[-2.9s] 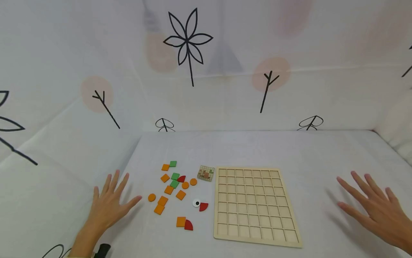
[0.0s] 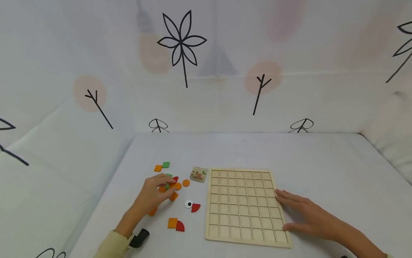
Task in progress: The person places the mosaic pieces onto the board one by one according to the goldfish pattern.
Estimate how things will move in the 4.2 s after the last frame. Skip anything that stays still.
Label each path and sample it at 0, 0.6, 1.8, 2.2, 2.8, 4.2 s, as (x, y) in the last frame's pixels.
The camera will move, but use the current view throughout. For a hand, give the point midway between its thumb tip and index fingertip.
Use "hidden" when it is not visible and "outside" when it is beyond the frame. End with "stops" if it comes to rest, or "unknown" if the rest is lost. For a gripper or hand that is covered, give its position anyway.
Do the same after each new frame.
orange round tile: (162, 189) (197, 183) (215, 189) stops
left hand: (181, 188) (205, 185) (223, 193) (204, 190) (178, 184) (193, 190)

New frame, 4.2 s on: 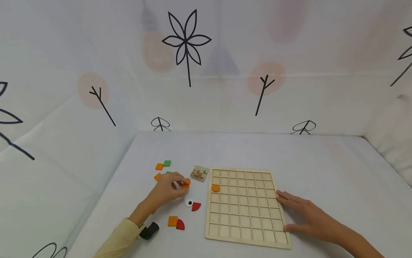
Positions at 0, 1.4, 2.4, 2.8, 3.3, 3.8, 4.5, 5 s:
orange round tile: (185, 186) (216, 207) stops
orange round tile: (187, 181) (187, 181) (187, 181) (187, 181) (187, 181) (187, 181) (189, 183) (203, 192)
left hand: (194, 189) (225, 211) (217, 202) (209, 194) (196, 180) (194, 182) (198, 186) (212, 195)

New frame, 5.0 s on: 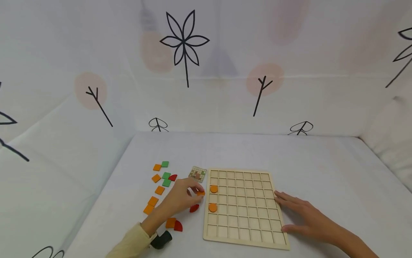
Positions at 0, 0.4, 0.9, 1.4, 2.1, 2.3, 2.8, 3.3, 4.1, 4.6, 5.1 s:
orange round tile: (201, 193) (212, 206) (221, 218) stops
red quarter-circle tile: (173, 178) (173, 178) (173, 178) (173, 178) (173, 178) (173, 178) (173, 177) (173, 177) (184, 176) (198, 175) (215, 179)
left hand: (210, 196) (220, 210) (230, 222) (232, 224) (221, 216) (211, 207) (186, 184) (182, 179) (193, 178) (209, 177) (224, 181)

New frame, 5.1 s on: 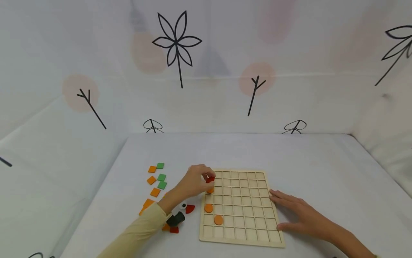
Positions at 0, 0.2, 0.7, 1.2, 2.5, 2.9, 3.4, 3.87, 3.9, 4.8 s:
red quarter-circle tile: (210, 179) (217, 182) (225, 187) (226, 187) (228, 190) stops
orange square tile: (142, 212) (142, 212) (142, 212) (142, 212) (142, 212) (142, 212) (145, 210) (149, 207) (149, 208) (157, 210)
left hand: (220, 181) (227, 185) (234, 192) (238, 194) (199, 191) (171, 193) (154, 212) (158, 210) (158, 211) (166, 213)

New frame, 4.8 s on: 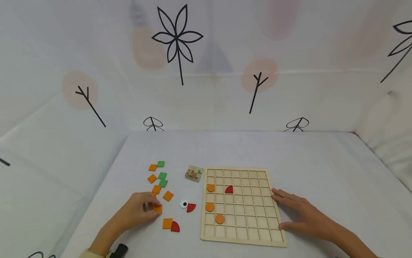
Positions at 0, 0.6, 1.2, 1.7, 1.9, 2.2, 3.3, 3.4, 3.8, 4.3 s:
orange square tile: (158, 209) (184, 196) (219, 196) (230, 198) stops
left hand: (167, 212) (193, 198) (229, 199) (238, 201) (239, 202) (235, 200) (192, 204) (192, 206) (188, 209) (188, 207)

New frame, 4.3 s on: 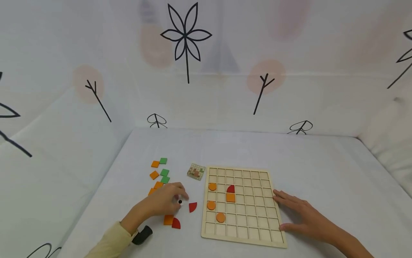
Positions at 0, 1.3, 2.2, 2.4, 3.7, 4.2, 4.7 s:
white round eye tile: (179, 201) (209, 201) (231, 207) stops
left hand: (190, 205) (221, 206) (242, 212) (241, 212) (199, 203) (198, 213) (198, 212)

